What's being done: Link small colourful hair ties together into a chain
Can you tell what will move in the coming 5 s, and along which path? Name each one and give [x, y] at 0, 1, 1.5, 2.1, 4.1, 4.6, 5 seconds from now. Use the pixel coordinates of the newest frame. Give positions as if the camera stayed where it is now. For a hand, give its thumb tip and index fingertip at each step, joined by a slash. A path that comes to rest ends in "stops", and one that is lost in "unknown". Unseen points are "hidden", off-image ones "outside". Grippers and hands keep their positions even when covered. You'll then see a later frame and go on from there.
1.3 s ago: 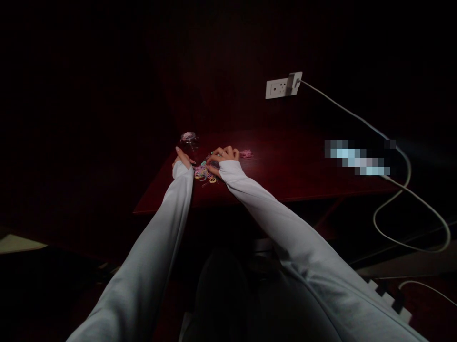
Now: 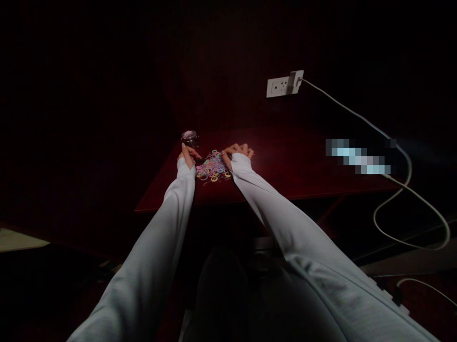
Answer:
left hand: [177, 136]/[195, 155] [180, 137]/[196, 156] [183, 139]/[195, 156] [182, 139]/[196, 156] [193, 145]/[197, 155] [205, 159]/[206, 160] [207, 160]/[207, 162]
right hand: [222, 151]/[221, 156] [218, 160]/[218, 161] [220, 154]/[219, 156] [214, 166]/[211, 162] [225, 151]/[223, 154] stops

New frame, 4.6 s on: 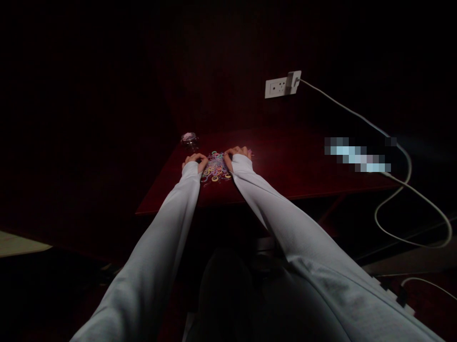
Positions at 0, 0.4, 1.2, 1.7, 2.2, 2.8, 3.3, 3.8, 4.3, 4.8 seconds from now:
small hair tie chain: [225, 154] [224, 154] [214, 158] stops
left hand: [205, 160]/[206, 162] [207, 161]/[207, 164] [211, 156]/[208, 161] [213, 156]/[210, 161] [212, 155]/[207, 162] [210, 155]/[209, 159] [215, 153]/[211, 160] stops
right hand: [224, 154]/[222, 157] [224, 155]/[222, 158] [212, 158]/[214, 162] [213, 160]/[214, 164] [215, 160]/[216, 163] [216, 156]/[216, 159] [214, 157]/[216, 161] [216, 162]/[217, 164] stops

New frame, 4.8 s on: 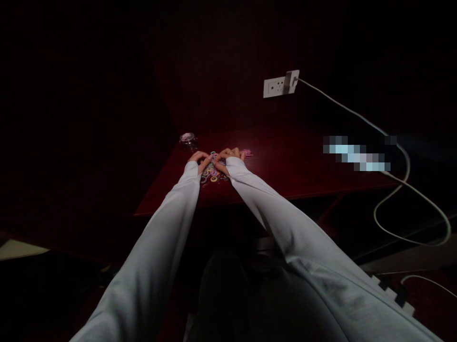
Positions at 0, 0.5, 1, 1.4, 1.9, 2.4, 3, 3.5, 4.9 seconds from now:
left hand: [212, 154]/[208, 160] [211, 155]/[208, 162] [209, 157]/[207, 162] [208, 160]/[207, 164] [206, 158]/[206, 161] [204, 155]/[203, 160] [200, 154]/[200, 159] [198, 155]/[198, 160] [192, 156]/[191, 160]

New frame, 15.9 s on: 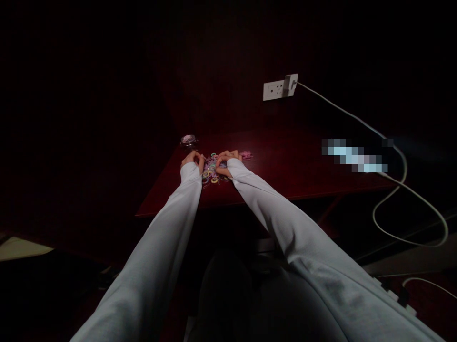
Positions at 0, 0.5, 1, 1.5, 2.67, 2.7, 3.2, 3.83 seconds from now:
left hand: [200, 155]/[200, 161] [213, 162]/[211, 162] [212, 157]/[212, 162] [215, 160]/[215, 164] [198, 151]/[207, 160] [197, 151]/[206, 160] [193, 151]/[203, 161] [196, 174]/[193, 172]
right hand: [215, 169]/[215, 168] [216, 167]/[216, 166] [217, 166]/[217, 165] [218, 165]/[219, 162] [251, 149]/[251, 152] [250, 151]/[250, 153] [235, 158]/[235, 158] [237, 178]/[235, 176]

